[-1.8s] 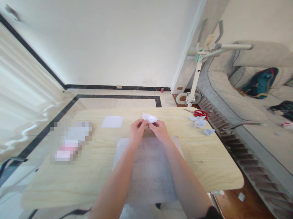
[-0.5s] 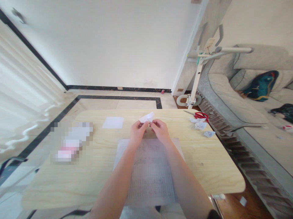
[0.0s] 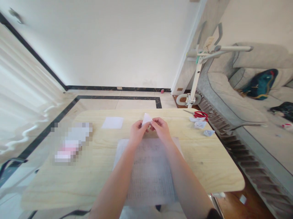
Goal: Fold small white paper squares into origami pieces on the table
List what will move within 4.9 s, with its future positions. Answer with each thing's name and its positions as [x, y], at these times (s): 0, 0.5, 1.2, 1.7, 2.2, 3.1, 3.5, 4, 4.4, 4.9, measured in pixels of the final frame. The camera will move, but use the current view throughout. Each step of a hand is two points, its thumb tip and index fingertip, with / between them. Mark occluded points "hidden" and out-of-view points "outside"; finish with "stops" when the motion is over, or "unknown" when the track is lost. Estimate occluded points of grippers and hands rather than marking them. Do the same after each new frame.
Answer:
partly folded white origami paper: [147, 120] [146, 120] [146, 124] [151, 126] [149, 123] [148, 123] [150, 124] [151, 126] stops

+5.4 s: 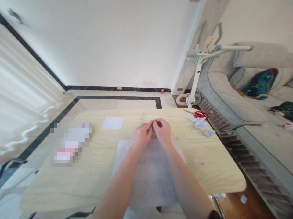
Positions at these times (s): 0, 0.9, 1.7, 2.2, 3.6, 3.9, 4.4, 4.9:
left hand: [151, 127]/[154, 121] [152, 127]/[152, 119] [151, 124]/[153, 124] [152, 124]/[152, 124] [153, 125]/[154, 124] [155, 129]/[153, 122] [144, 121]/[148, 120] [146, 122]/[148, 121]

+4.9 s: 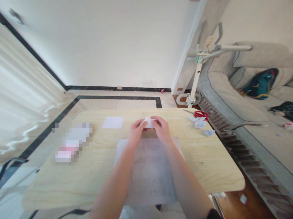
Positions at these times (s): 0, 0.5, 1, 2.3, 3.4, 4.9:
right hand: [153, 121]/[151, 118] [147, 127]/[146, 118] [146, 128]/[145, 119] [151, 123]/[150, 120] [154, 120]/[155, 127] [154, 120]/[155, 126]

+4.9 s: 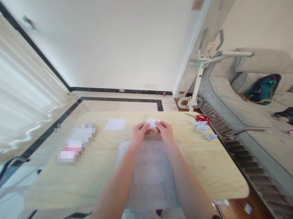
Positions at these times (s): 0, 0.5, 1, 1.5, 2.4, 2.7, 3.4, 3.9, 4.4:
left hand: [150, 124]/[152, 125] [150, 124]/[153, 126] [151, 125]/[153, 129] [151, 124]/[151, 129] [151, 126]/[152, 133] [152, 125]/[153, 129] [153, 126]/[155, 130] [148, 124]/[149, 128] [148, 123]/[150, 127]

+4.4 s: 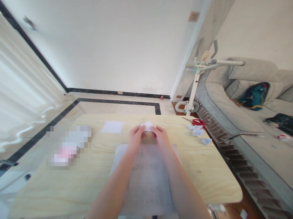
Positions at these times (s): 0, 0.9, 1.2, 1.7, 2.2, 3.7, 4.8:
left hand: [145, 126]/[147, 130] [148, 128]/[148, 133] [144, 126]/[147, 132] [139, 126]/[139, 124] [147, 128]/[149, 126] [146, 128]/[147, 129] [153, 131]/[155, 131]
right hand: [152, 127]/[152, 133] [151, 128]/[151, 130] [152, 127]/[151, 130] [156, 125]/[153, 129] [147, 131]/[146, 126] [150, 129]/[148, 129] [152, 127]/[151, 129]

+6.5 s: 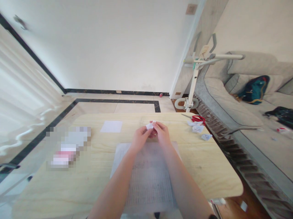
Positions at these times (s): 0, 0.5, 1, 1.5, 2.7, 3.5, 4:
left hand: [153, 129]/[155, 130] [153, 129]/[155, 131] [153, 129]/[154, 130] [153, 128]/[153, 129] [147, 126]/[148, 128] [146, 125]/[146, 131] [147, 125]/[146, 131]
right hand: [154, 123]/[150, 123] [154, 123]/[151, 123] [154, 123]/[151, 123] [156, 122]/[154, 126] [151, 124]/[151, 128] stops

